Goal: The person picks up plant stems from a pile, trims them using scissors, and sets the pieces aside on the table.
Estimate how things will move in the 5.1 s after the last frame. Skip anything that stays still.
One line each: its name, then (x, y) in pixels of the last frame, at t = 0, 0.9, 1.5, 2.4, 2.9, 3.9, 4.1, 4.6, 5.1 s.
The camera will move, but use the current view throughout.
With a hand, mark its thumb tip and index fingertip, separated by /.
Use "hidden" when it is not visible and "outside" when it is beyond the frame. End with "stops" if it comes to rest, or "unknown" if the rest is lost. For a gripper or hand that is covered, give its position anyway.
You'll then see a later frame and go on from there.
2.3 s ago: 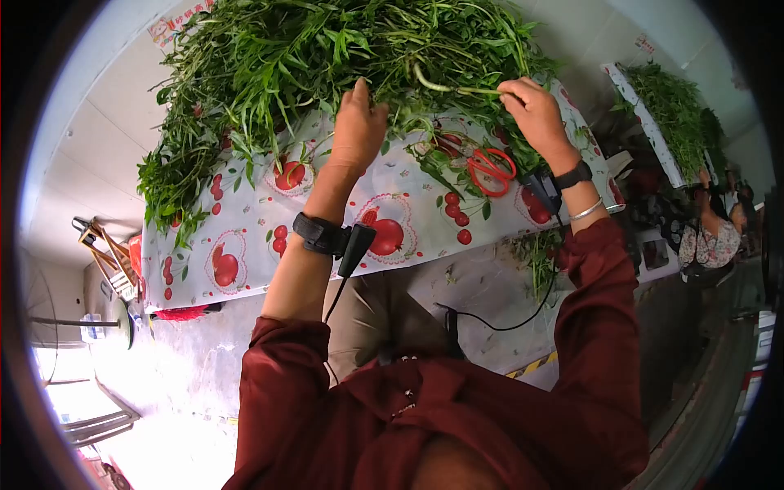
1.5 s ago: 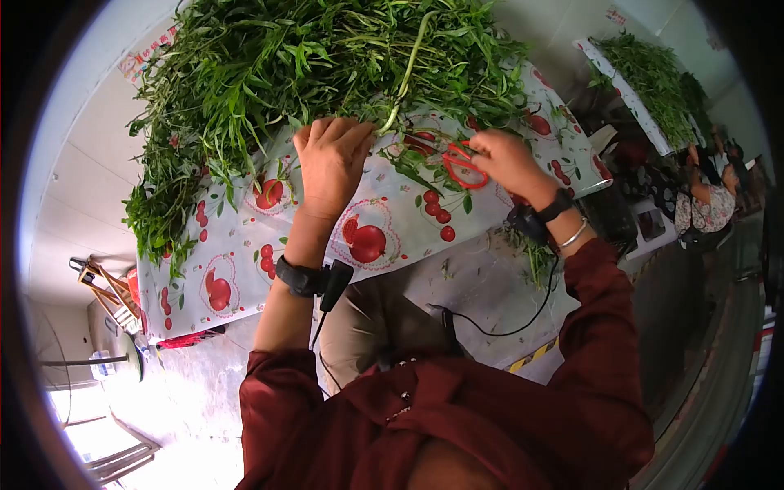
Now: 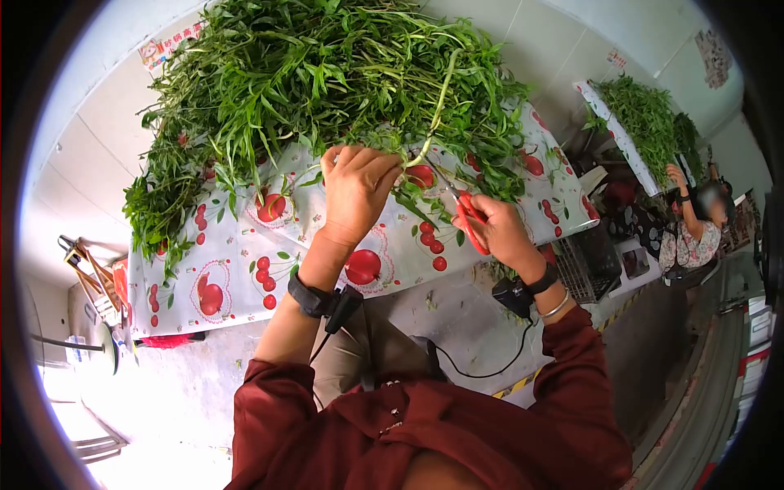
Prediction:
red-handled scissors: (459, 202) (503, 220) (526, 197) (444, 185) (426, 181) (504, 204) stops
bunch of green plant stems: (434, 125) (476, 103) (439, 78) (372, 156) (372, 164) (422, 88) (418, 82) (435, 83) (424, 74)
left hand: (397, 169)/(396, 161) (432, 170)/(429, 145) (406, 125)/(407, 121) (337, 220)/(342, 213) (328, 219)/(332, 214) (414, 128)/(410, 122) (418, 126)/(409, 121) (446, 122)/(435, 124) (441, 118)/(434, 127)
right hand: (456, 219)/(464, 213) (494, 236)/(499, 248) (511, 210)/(511, 204) (445, 186)/(429, 212) (417, 188)/(428, 211) (490, 211)/(487, 226) stops

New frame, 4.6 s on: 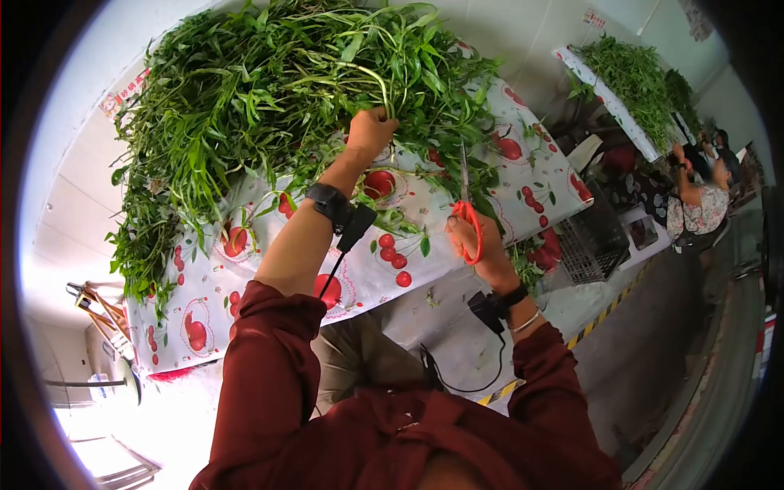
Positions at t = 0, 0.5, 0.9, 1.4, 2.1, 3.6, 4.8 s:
red-handled scissors: (466, 208) (465, 206) (465, 204) (460, 204) (428, 199) stops
bunch of green plant stems: (379, 80) (355, 75) (310, 108) (257, 126) (265, 153) (280, 169) (371, 161)
left hand: (397, 120)/(387, 124) (383, 119)/(378, 131) (333, 135)/(341, 138) (282, 151)/(292, 149) (310, 163)/(317, 157) (327, 179)/(332, 174) (414, 225)/(417, 210)
right hand: (451, 220)/(452, 232) (452, 218)/(450, 230) (452, 217)/(451, 230) (443, 211)/(448, 229) (366, 181)/(372, 162) (368, 199)/(359, 168) (442, 191)/(439, 177)

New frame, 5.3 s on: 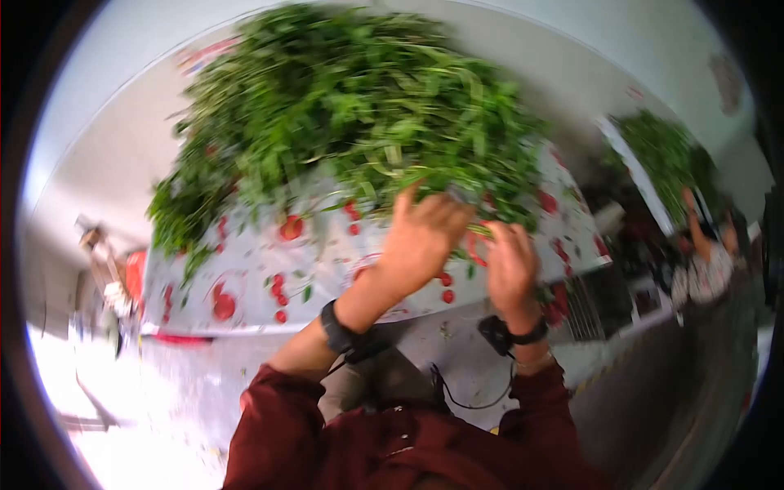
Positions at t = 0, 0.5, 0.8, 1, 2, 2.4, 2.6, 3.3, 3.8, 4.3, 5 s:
bunch of green plant stems: (423, 196) (242, 194) (160, 200) (165, 200) (190, 205) (183, 211) (182, 212) (185, 207) (187, 201) hidden hidden
left hand: (455, 229)/(468, 209) (264, 214)/(277, 193) (179, 201)/(183, 194) (181, 203)/(185, 197) (189, 221)/(188, 203) (196, 222)/(192, 210) (199, 224)/(193, 209) (192, 217)/(196, 203) (197, 218)/(201, 191) (233, 230)/(228, 226) (306, 270)/(302, 283)
right hand: (492, 243)/(493, 223) (470, 252)/(469, 228) (477, 266)/(473, 257) (475, 264)/(471, 257) (475, 267)/(473, 261) (472, 263)/(469, 259) (472, 264)/(469, 258) (471, 263)/(468, 258) (472, 264)/(468, 259) (475, 265)/(472, 260) (482, 251)/(476, 248)

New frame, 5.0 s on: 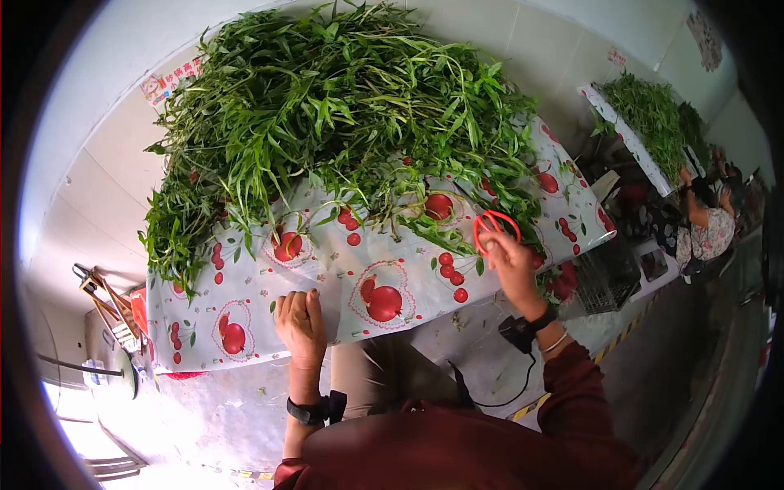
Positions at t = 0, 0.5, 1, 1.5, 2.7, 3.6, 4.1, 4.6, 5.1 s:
red-handled scissors: (485, 218) (485, 218) (485, 218) (485, 218) (485, 218) (491, 220) (466, 253) (448, 257) (446, 260)
long leafy green stem: hidden (369, 102) (365, 141) (395, 187) (428, 187) (406, 179) (426, 182) (426, 168) (437, 170)
left hand: (311, 291)/(309, 304) (309, 293)/(306, 311) (310, 293)/(306, 312) (312, 294)/(307, 312) (343, 205)/(344, 202) (357, 224)/(355, 222) (382, 222)/(382, 215) (387, 220)/(385, 214) (396, 224)/(393, 216)
right hand: (489, 245)/(483, 242) (401, 107)/(399, 97) (412, 138)/(418, 130) (459, 191)/(465, 186) (490, 192)/(492, 178) (502, 230)/(500, 228) (472, 282)/(474, 270) (446, 292)/(458, 267) (451, 277)/(456, 270)

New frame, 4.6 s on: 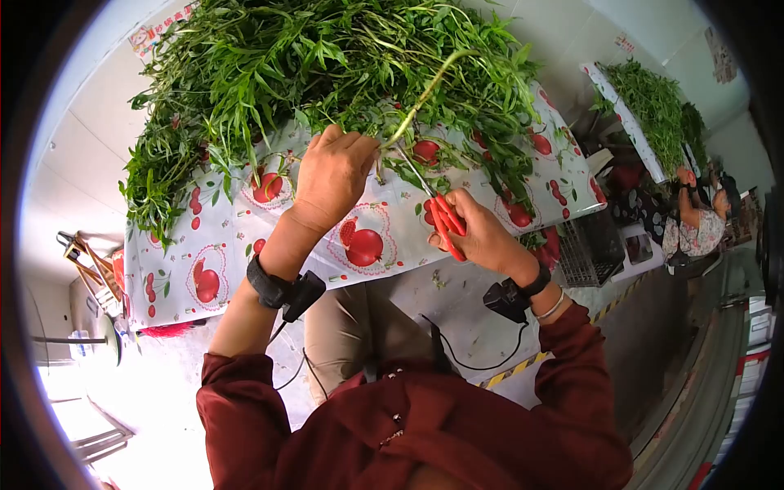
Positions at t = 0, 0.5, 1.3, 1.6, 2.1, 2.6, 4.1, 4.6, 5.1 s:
red-handled scissors: (435, 202) (432, 206) (433, 216) (458, 227) (538, 213) (576, 184) (519, 139) (530, 139) (584, 148)
long leafy green stem: (419, 104) (430, 107) (485, 172) (485, 172) (485, 172) (485, 172) (489, 147) (499, 152) (539, 155)
bare stem offcut: hidden hidden (298, 165) (310, 139) (504, 179) hidden hidden hidden hidden
left hand: (373, 157)/(371, 150) (383, 162)/(380, 154) (373, 168)/(372, 164) (388, 160)/(398, 151) (495, 255)/(523, 243) (454, 196)/(463, 175) (452, 182)/(450, 165) (466, 182)/(456, 182) (458, 182)/(446, 184)
right hand: (431, 237)/(445, 213) (437, 223)/(443, 217) (432, 229)/(437, 228) (453, 243)/(454, 244) (539, 221)/(524, 218) (561, 192)/(561, 191) (496, 150)/(501, 149) (508, 140)/(516, 137) (569, 143)/(571, 141)

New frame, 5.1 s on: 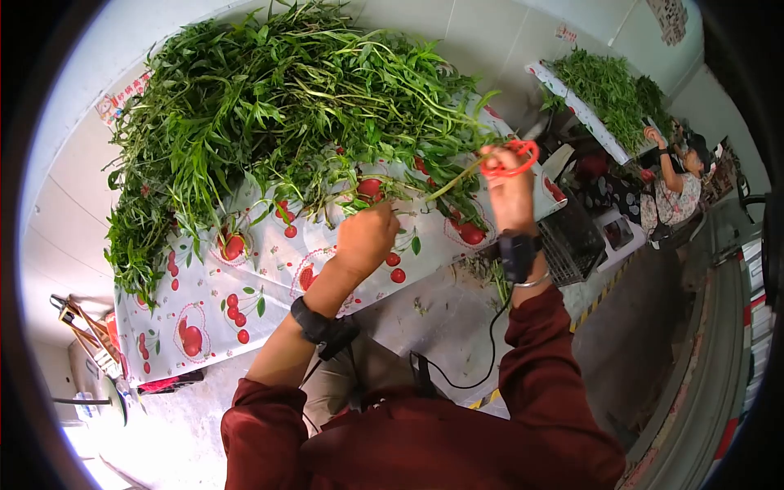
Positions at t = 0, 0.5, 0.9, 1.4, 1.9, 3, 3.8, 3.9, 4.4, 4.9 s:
red-handled scissors: (517, 152) (499, 165) (463, 160) (411, 189) (367, 231) (343, 224) (404, 221) (405, 221) (407, 222) (413, 222)
long leafy green stem: (468, 171) (455, 182) (408, 177) (271, 177) (259, 213) (268, 223) (300, 125) (334, 122) (366, 122) (363, 112)
left hand: (398, 214)/(388, 218) (395, 203)/(394, 169) (379, 213)/(384, 213) (254, 235)/(269, 247) (255, 265)/(265, 276) (263, 277)/(274, 289) (295, 182)/(300, 177) (321, 173)/(326, 170) (348, 173)/(340, 162) (330, 163)/(323, 156)
right hand: (501, 151)/(504, 148) (481, 164)/(482, 162) (438, 177)/(444, 167) (435, 192)/(407, 211) (366, 239)/(373, 250) (338, 238)/(356, 243) (397, 235)/(397, 239) (401, 233)/(398, 235) (402, 237)/(400, 239) (406, 237)/(405, 239)

